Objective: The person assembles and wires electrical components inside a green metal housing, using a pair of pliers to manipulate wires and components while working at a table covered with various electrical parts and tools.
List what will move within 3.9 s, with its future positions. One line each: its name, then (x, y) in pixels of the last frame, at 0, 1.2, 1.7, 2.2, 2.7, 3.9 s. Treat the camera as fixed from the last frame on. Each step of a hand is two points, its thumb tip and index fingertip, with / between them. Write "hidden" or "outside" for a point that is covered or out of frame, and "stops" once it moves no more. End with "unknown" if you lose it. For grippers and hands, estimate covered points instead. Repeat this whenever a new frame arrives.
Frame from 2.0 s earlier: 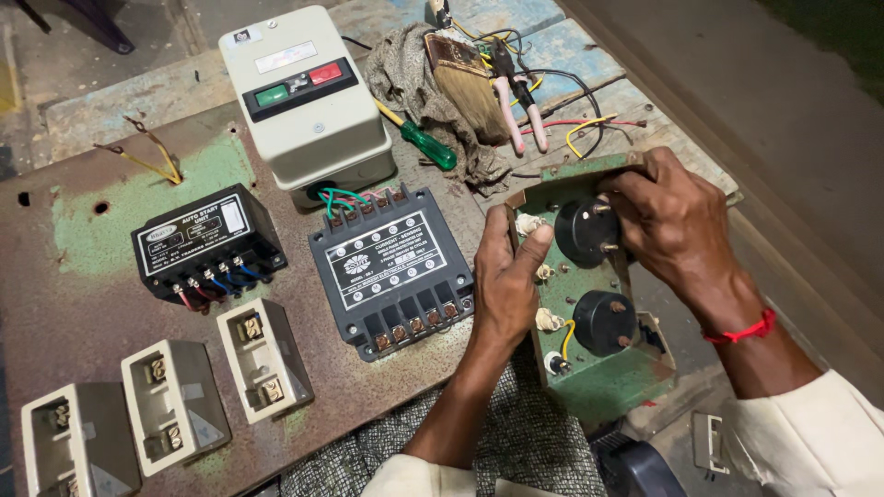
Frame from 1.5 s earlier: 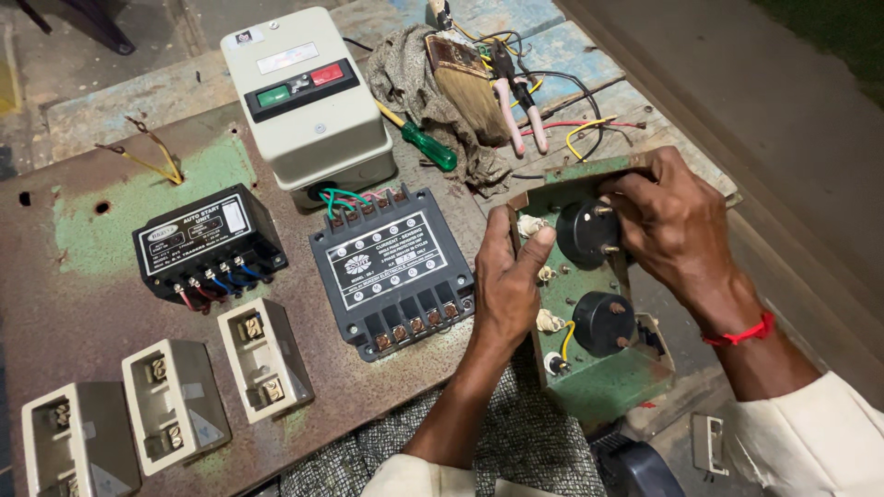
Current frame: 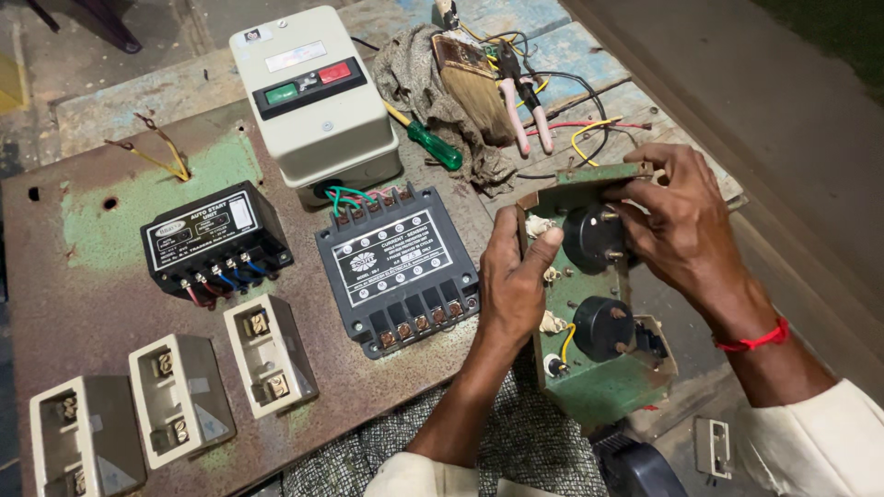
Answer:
green metal housing with two black meters: (590, 289) (590, 291) (586, 291) (577, 256) (578, 257) (588, 283)
pliers with pink handles: (518, 94) (518, 94) (518, 94) (514, 74) (567, 50) (698, 266)
left hand: (558, 226)/(548, 202) (565, 230)/(548, 212) (562, 231)/(543, 214) (543, 213)/(520, 211) (541, 211)/(524, 206) (563, 215)/(545, 190)
right hand: (615, 212)/(614, 190) (620, 210)/(618, 193) (678, 174)/(675, 171) (516, 135)/(538, 107) (562, 101)/(579, 111) (773, 282)/(752, 219)

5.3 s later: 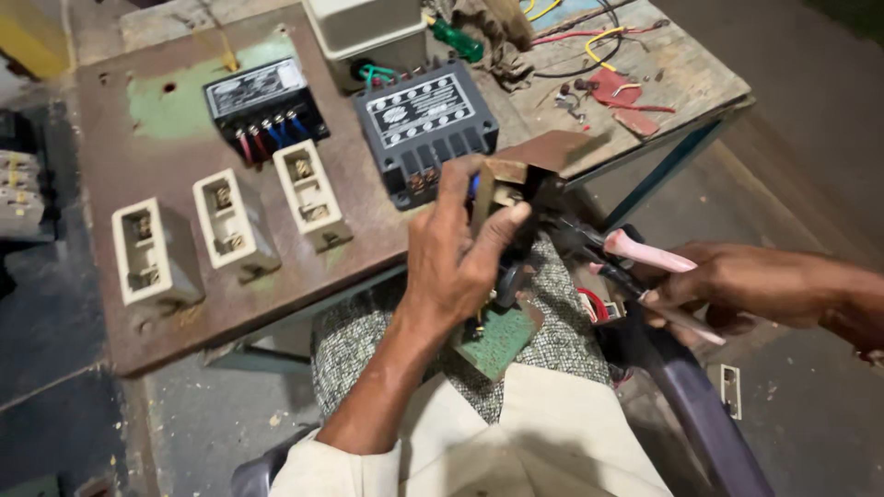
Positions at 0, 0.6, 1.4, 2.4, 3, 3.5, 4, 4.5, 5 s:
green metal housing with two black meters: (508, 255) (431, 335) (426, 374) (441, 372) (436, 374) (434, 369) (425, 373) (424, 371) (431, 365)
pliers with pink handles: (628, 269) (546, 320) (514, 380) (528, 391) (515, 392) (516, 385) (511, 388) (506, 388) (505, 403)
left hand: (520, 202)/(491, 161) (381, 266)/(383, 249) (386, 290)/(386, 251) (421, 294)/(407, 259) (416, 292)/(403, 259) (414, 291)/(394, 256) (407, 298)/(391, 257) (408, 295)/(400, 269) (406, 287)/(408, 273)
right hand: (660, 298)/(676, 308) (642, 322)/(625, 243) (642, 334)/(612, 270) (601, 385)/(614, 312) (620, 357)/(617, 299) (619, 364)/(612, 290) (598, 360)/(590, 290) (588, 384)/(594, 307) (612, 359)/(597, 284)

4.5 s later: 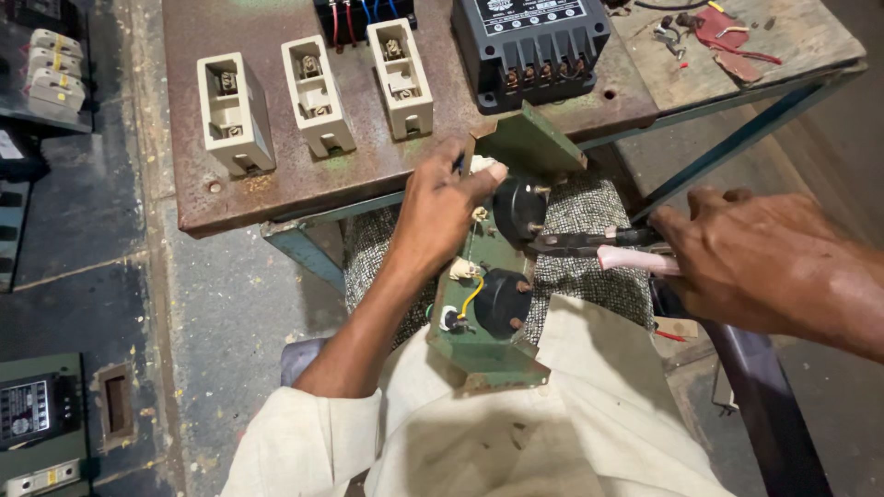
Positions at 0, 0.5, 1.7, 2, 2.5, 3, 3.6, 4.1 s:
green metal housing with two black meters: (497, 255) (501, 255) (504, 259) (502, 261) (505, 263) (501, 272) (441, 259) (439, 260)
pliers with pink handles: (608, 248) (619, 247) (617, 253) (619, 250) (611, 261) (620, 260) (562, 236) (558, 238)
left hand: (498, 170)/(485, 153) (493, 168)/(490, 162) (499, 171)/(485, 150) (499, 167)/(478, 146) (520, 181)/(506, 164) (512, 231)/(530, 189) (390, 166)/(457, 178) (376, 162)/(447, 155)
right hand: (666, 285)/(678, 218) (701, 257)/(697, 181) (684, 289)/(732, 249) (695, 248)/(703, 204) (670, 299)/(706, 255) (668, 288)/(689, 262) (621, 253)/(634, 186) (643, 233)/(643, 177)

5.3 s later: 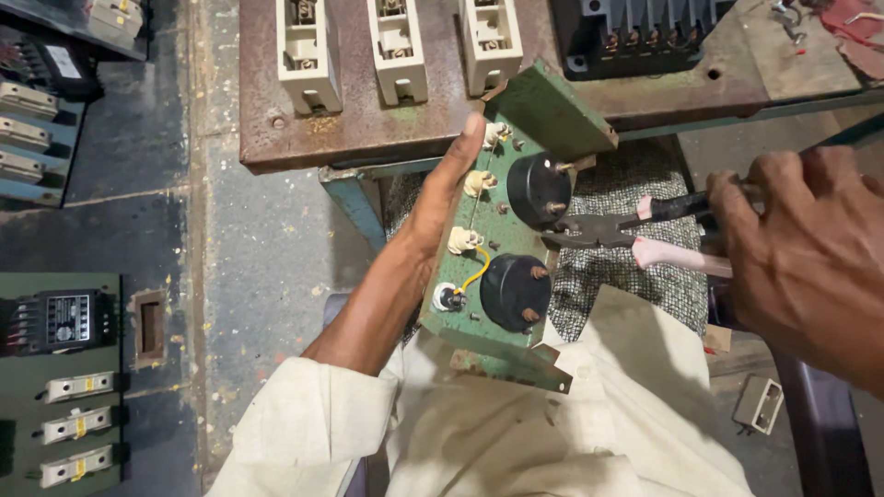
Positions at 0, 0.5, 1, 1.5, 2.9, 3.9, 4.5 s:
left hand: (474, 120)/(545, 140) (476, 118)/(542, 134) (481, 118)/(547, 132) (480, 120)/(544, 133) (464, 111)/(532, 122) (464, 105)/(534, 115) (476, 109)/(541, 115)
right hand: (732, 248)/(743, 179) (736, 225)/(713, 179) (704, 257)/(720, 207) (712, 260)/(725, 229) (716, 236)/(711, 178) (704, 246)/(739, 203) (700, 237)/(728, 221)

